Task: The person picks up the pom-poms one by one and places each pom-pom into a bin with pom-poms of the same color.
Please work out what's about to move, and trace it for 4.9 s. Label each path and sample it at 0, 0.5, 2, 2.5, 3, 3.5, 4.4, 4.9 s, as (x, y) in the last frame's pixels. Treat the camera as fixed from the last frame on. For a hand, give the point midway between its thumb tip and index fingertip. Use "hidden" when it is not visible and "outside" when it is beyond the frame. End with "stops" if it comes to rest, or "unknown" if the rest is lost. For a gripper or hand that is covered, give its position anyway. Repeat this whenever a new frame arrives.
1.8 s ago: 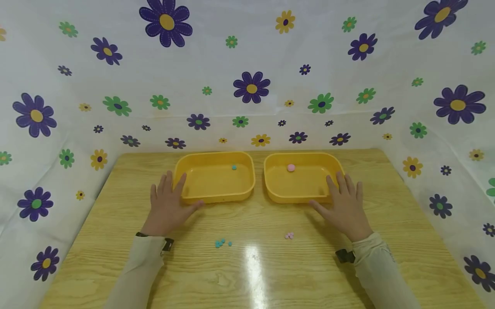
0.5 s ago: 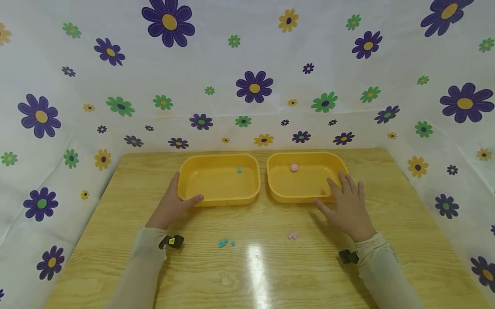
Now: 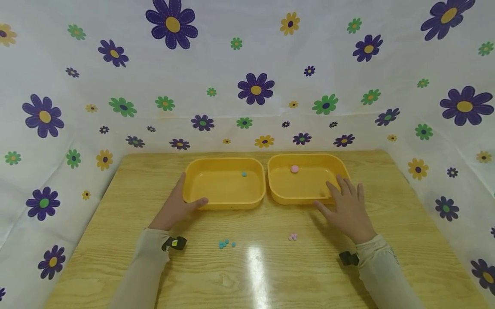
right hand: (320, 191) (319, 193) (240, 245) (236, 244) (234, 245) (234, 244) (245, 223) (254, 209)

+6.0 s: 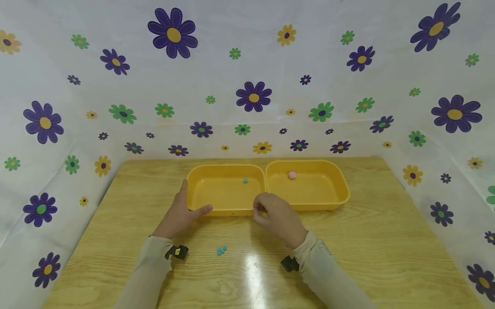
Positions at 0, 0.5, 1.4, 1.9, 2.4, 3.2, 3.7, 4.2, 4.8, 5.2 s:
right hand: (257, 209) (254, 198) (239, 176) (239, 186) (241, 189) (243, 204) (241, 222) (235, 232) (223, 247) (225, 246)

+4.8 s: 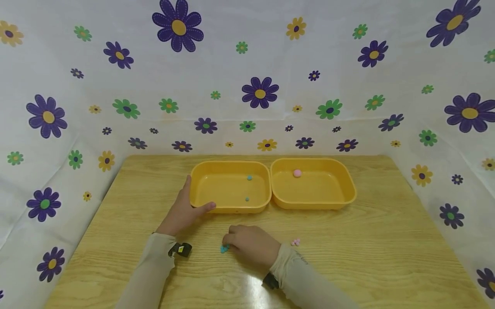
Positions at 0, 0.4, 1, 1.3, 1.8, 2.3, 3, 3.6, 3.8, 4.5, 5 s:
right hand: (227, 245) (229, 245) (232, 247) (234, 246) (236, 240) (237, 235) (245, 222) (262, 201) (264, 200) stops

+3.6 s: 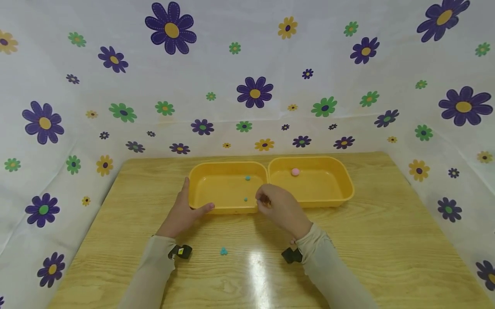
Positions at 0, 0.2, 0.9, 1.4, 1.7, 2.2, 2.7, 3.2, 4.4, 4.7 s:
small blue pom-pom: (259, 200) (261, 198) (263, 196) (264, 195) (264, 194) (263, 196) (264, 196) (265, 196) (253, 179) hidden
right hand: (260, 200) (261, 199) (263, 197) (263, 197) (264, 196) (262, 197) (264, 196) (264, 195) (254, 180) (251, 176)

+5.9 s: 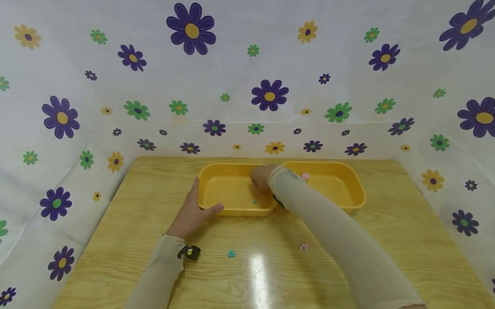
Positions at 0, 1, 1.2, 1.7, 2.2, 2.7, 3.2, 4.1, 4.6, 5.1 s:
right hand: (262, 185) (260, 205) (257, 220) (248, 237) (236, 252) (235, 253) (239, 253) (241, 251) (243, 246) (249, 237)

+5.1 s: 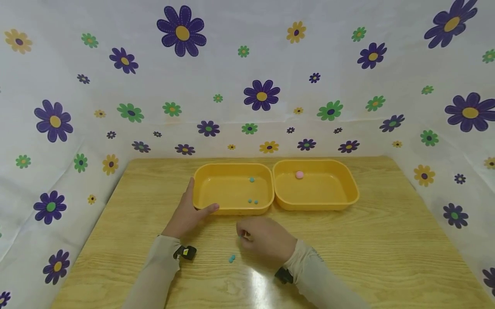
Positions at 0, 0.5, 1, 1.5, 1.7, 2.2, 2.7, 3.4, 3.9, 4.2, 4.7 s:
small blue pom-pom: hidden hidden (264, 204) (268, 201) (269, 200) (271, 200) (271, 196) hidden hidden hidden hidden
right hand: (244, 235) (251, 215) (263, 204) (269, 201) (269, 201) (271, 200) (272, 196) (262, 171) (259, 170) (262, 180) (264, 184)

